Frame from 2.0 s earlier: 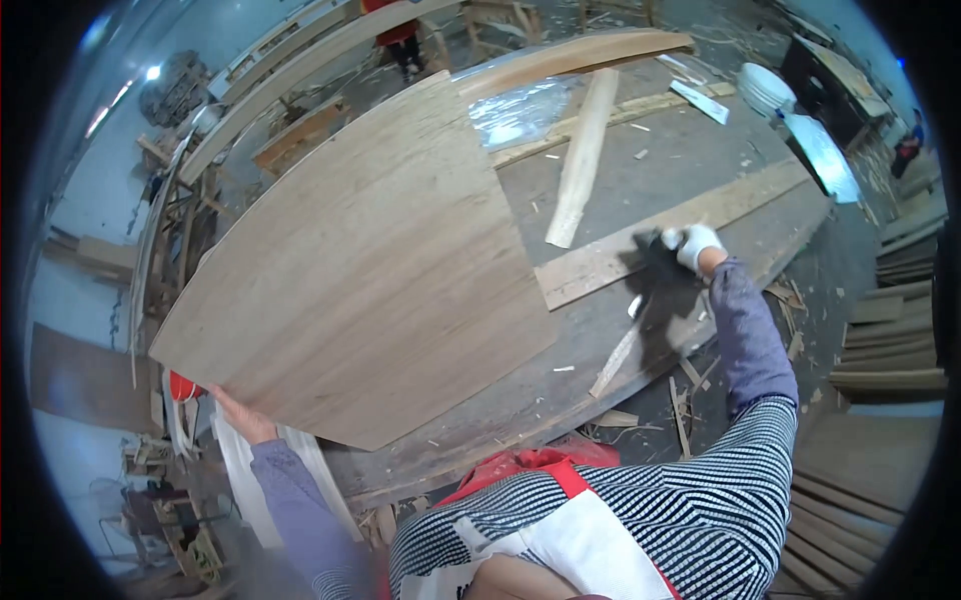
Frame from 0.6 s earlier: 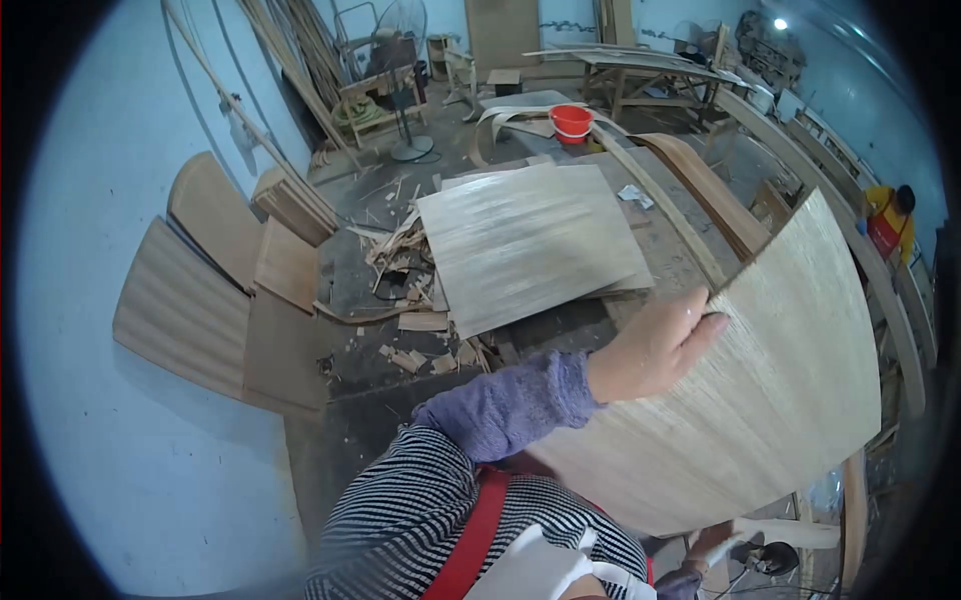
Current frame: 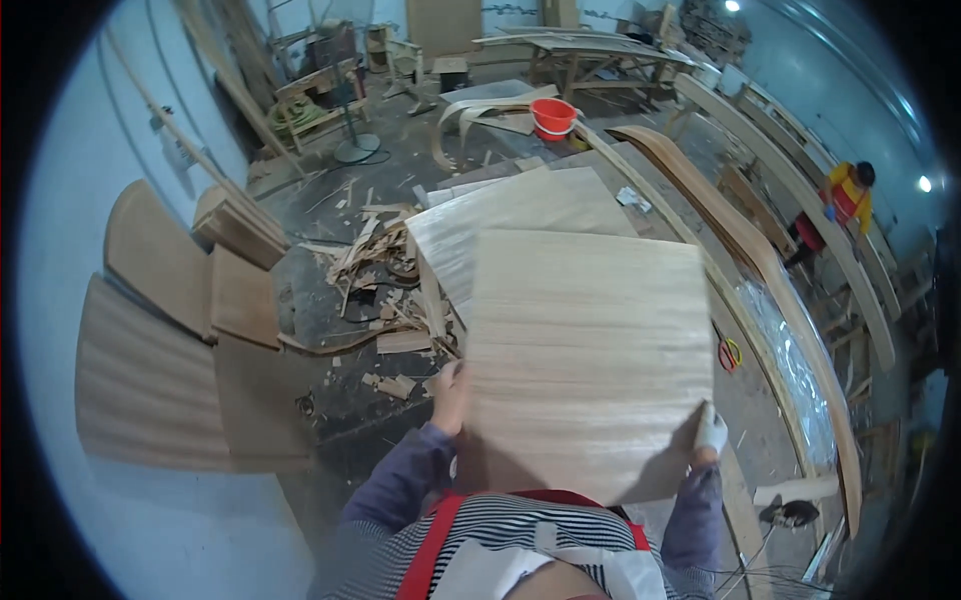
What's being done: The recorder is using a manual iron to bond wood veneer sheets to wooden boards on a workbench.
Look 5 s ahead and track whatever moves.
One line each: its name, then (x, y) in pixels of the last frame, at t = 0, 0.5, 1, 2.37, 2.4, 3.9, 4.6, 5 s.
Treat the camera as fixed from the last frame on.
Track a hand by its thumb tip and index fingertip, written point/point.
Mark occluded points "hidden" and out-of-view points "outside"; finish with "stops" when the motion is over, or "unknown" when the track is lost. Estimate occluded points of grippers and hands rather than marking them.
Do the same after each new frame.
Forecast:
veneered wooden panel: (589, 360) (535, 324) (536, 277) (496, 274) (496, 275) (462, 286) (471, 276) (456, 278)
stack of veneered wooden panels: (503, 213) (503, 213) (503, 213) (415, 186) (414, 187) (408, 190) (394, 187) (381, 193)
left hand: (466, 370)/(467, 364) (425, 334)/(428, 330) (442, 322)/(430, 326) (375, 278)/(373, 285) (372, 278)/(371, 286) (375, 289)/(386, 295) (380, 289)/(380, 312) (370, 297)/(362, 318)
right hand: (709, 405)/(705, 413) (656, 320)/(659, 334) (647, 263)/(653, 274) (581, 323)/(595, 330) (581, 323)/(595, 330) (558, 254)/(566, 250) (551, 202)/(566, 208) (545, 214)/(557, 232)

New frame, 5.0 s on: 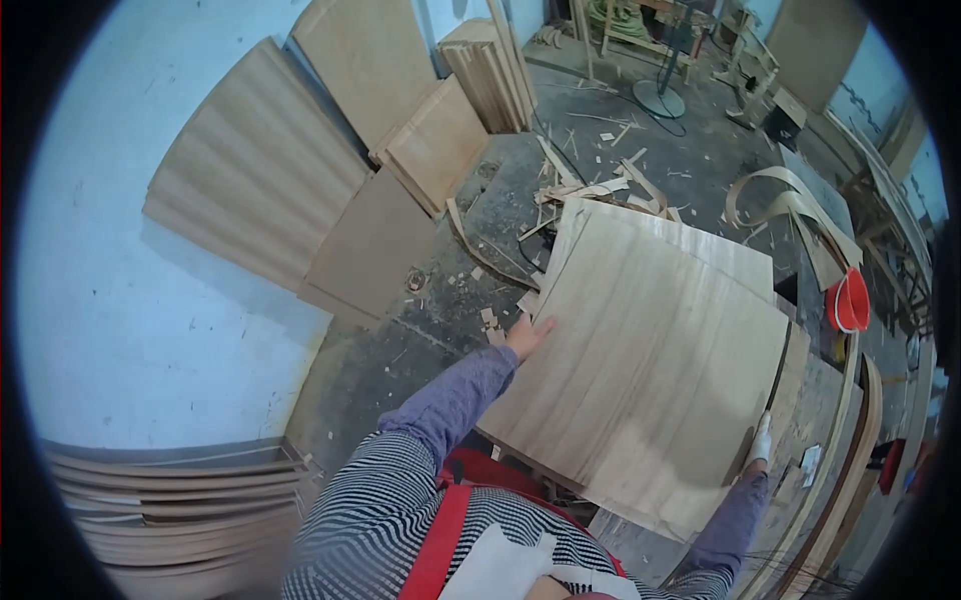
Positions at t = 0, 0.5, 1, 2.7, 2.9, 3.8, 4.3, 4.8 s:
veneered wooden panel: (646, 367) (632, 352) (503, 286) (395, 268) (373, 255) stops
stack of veneered wooden panels: (676, 237) (582, 214) (417, 236) (397, 272) (362, 238) (362, 238) hidden hidden
left hand: (556, 318)/(530, 316) (544, 303)/(527, 296) (421, 273)/(412, 287) (343, 340)/(358, 351) (325, 332)/(343, 334) (466, 361)/(484, 369) (504, 380)/(518, 376) (572, 568)/(575, 562)
right hand: (764, 415)/(752, 429) (745, 423)/(745, 445) (623, 263)/(656, 288) (417, 196)/(431, 202) (415, 159)/(421, 172) (429, 178)/(438, 183) (362, 255)/(377, 245) (364, 369)/(372, 356)

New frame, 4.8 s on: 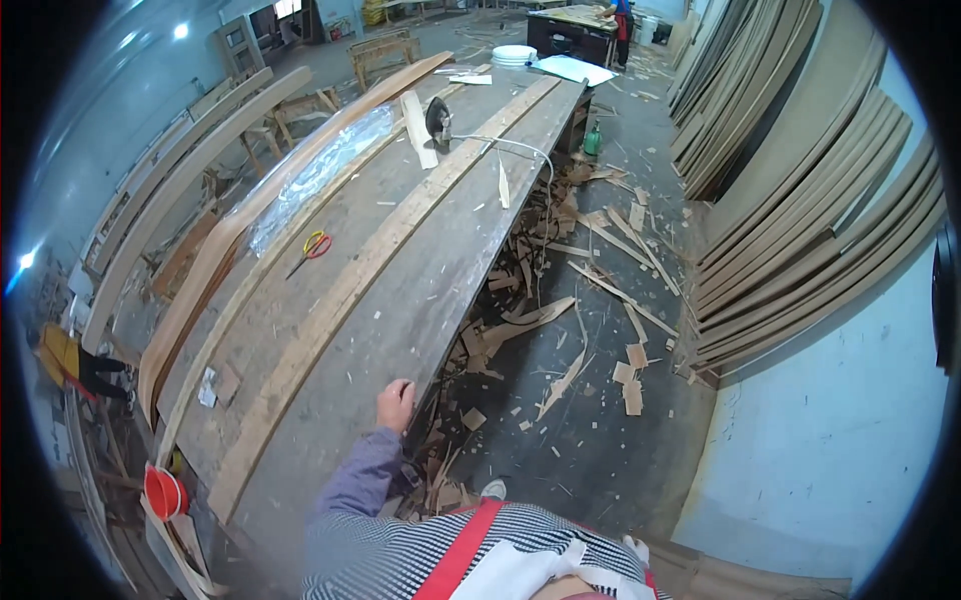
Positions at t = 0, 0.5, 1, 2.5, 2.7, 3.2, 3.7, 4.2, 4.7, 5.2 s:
flat metal blade: hidden hidden (500, 164) (500, 164) (498, 165) (497, 166) (510, 126) (522, 123) (521, 105) (525, 123)
narrow metal knife blade: hidden hidden hidden (523, 86) (523, 86) (523, 86) (523, 86) (519, 94) (512, 115) (523, 118)
left hand: (418, 389)/(417, 391) (462, 314)/(458, 315) (505, 225)/(496, 230) (499, 180)/(493, 180) (498, 181)/(494, 182) (500, 183)/(496, 185) (513, 147)/(510, 148) (530, 149)/(528, 149) (522, 124)/(525, 127) (537, 121)/(536, 125)
right hand: (630, 534)/(625, 540) (633, 459)/(637, 465) (641, 291)/(649, 296) (593, 187)/(596, 189) (584, 184)/(586, 185) (578, 140)/(580, 142) (533, 93)/(534, 93) (526, 93)/(527, 94) (521, 115)/(518, 121) (531, 121)/(529, 126)

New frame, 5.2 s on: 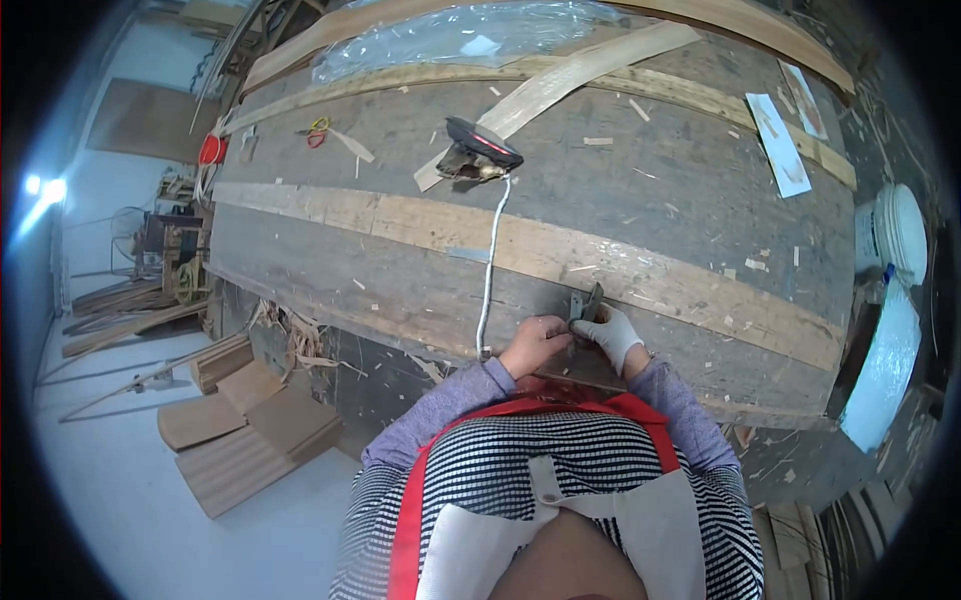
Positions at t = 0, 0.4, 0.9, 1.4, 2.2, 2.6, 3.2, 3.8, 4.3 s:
flat metal blade: (577, 307) (600, 293) (611, 308) (790, 273) (790, 273) hidden hidden hidden hidden
narrow metal knife blade: (595, 301) (615, 289) (631, 308) (685, 317) (801, 263) (791, 257) (723, 287) (493, 362) (328, 385)
flat metal blade: (468, 255) (476, 253) (446, 256) (629, 290) (778, 222) (778, 222) hidden hidden hidden
left hand: (572, 338)/(569, 336) (462, 262)/(463, 253) (435, 269)/(429, 271) (624, 299)/(621, 306) (554, 289)/(568, 224) (551, 292)/(565, 226) (560, 297)/(567, 243) (443, 397)/(444, 376) (349, 455)/(346, 449)
right hand: (575, 324)/(575, 317) (593, 305)/(594, 296) (610, 314)/(611, 307) (664, 319)/(664, 311) (796, 272)/(799, 275) (783, 269)/(784, 266) (717, 299)/(716, 298) (507, 369)/(507, 364) (334, 391)/(339, 398)

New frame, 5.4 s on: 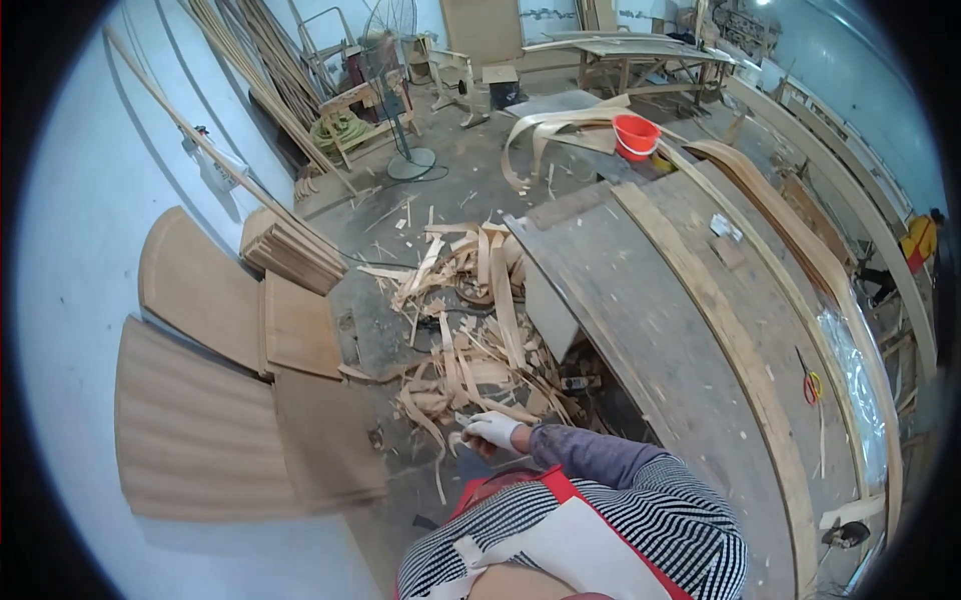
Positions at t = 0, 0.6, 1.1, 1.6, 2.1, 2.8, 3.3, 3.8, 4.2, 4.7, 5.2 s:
red plastic bucket: (635, 136) (635, 136) (635, 136) (635, 136) (639, 132) (562, 115) (578, 192) hidden hidden hidden hidden
narrow metal knife blade: (464, 421) (445, 276) (423, 178) (437, 157) (429, 157) (459, 150) (434, 154) (429, 145) (433, 134) (465, 111) (477, 86)
left hand: (430, 469)/(424, 473) (375, 280)/(376, 285) (422, 176)/(424, 181) (436, 149)/(436, 152) (431, 151)/(430, 153) (462, 144)/(462, 147) (435, 146)/(433, 148) (429, 138)/(428, 141) (438, 132)/(438, 135) (463, 108)/(463, 110) (475, 85)/(476, 88)
right hand: (468, 428)/(465, 437) (444, 278)/(437, 283) (424, 184)/(423, 193) (512, 154)/(521, 159) (627, 145)/(641, 144) (553, 142)/(563, 145) (558, 211)/(566, 220) (603, 243)/(607, 250) (600, 228)/(610, 234) (490, 121)/(486, 126) (477, 85)/(477, 89)

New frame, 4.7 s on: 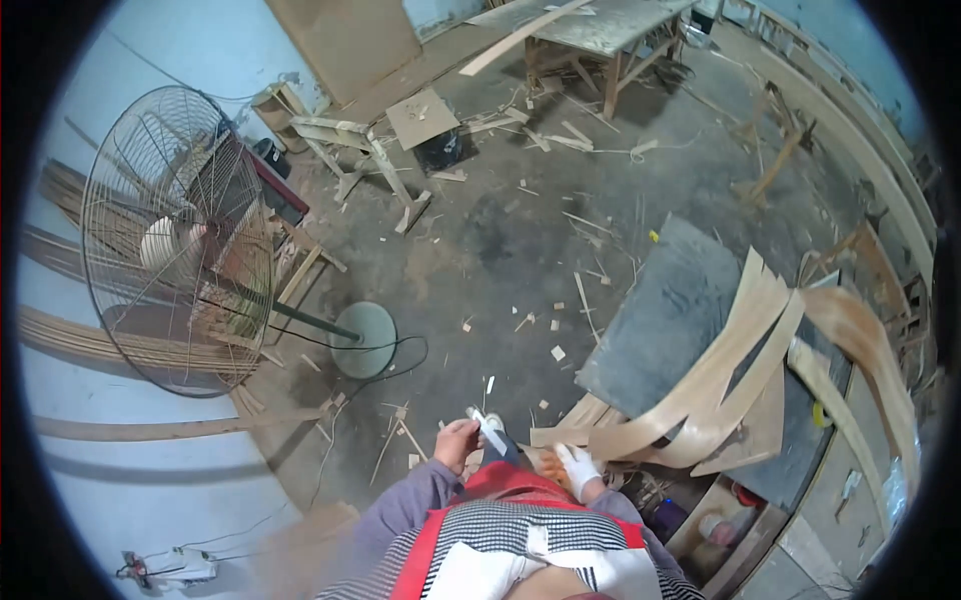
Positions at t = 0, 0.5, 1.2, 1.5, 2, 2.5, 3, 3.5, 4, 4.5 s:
narrow metal knife blade: (483, 427) (458, 309) (478, 149) (490, 137) (470, 135) (438, 102) (499, 167) hidden hidden hidden
small stained rectangular board: (422, 117) (422, 117) (422, 117) (422, 117) (428, 107) (413, 92) (430, 99) hidden hidden hidden
left hand: (474, 422)/(477, 424) (451, 302)/(455, 305) (429, 166)/(437, 171) (426, 150)/(432, 155) (427, 138)/(434, 143) (394, 114)/(399, 115) (430, 131)/(436, 133) (463, 170)/(466, 170) (550, 204)/(548, 205) (558, 404)/(559, 408)
right hand: (558, 447)/(549, 450) (463, 318)/(466, 323) (484, 153)/(486, 159) (488, 137)/(490, 143) (464, 131)/(467, 138) (440, 102)/(440, 109) (496, 164)/(497, 172) (469, 273)/(470, 286) (455, 328)/(449, 335) (405, 340)/(398, 339)

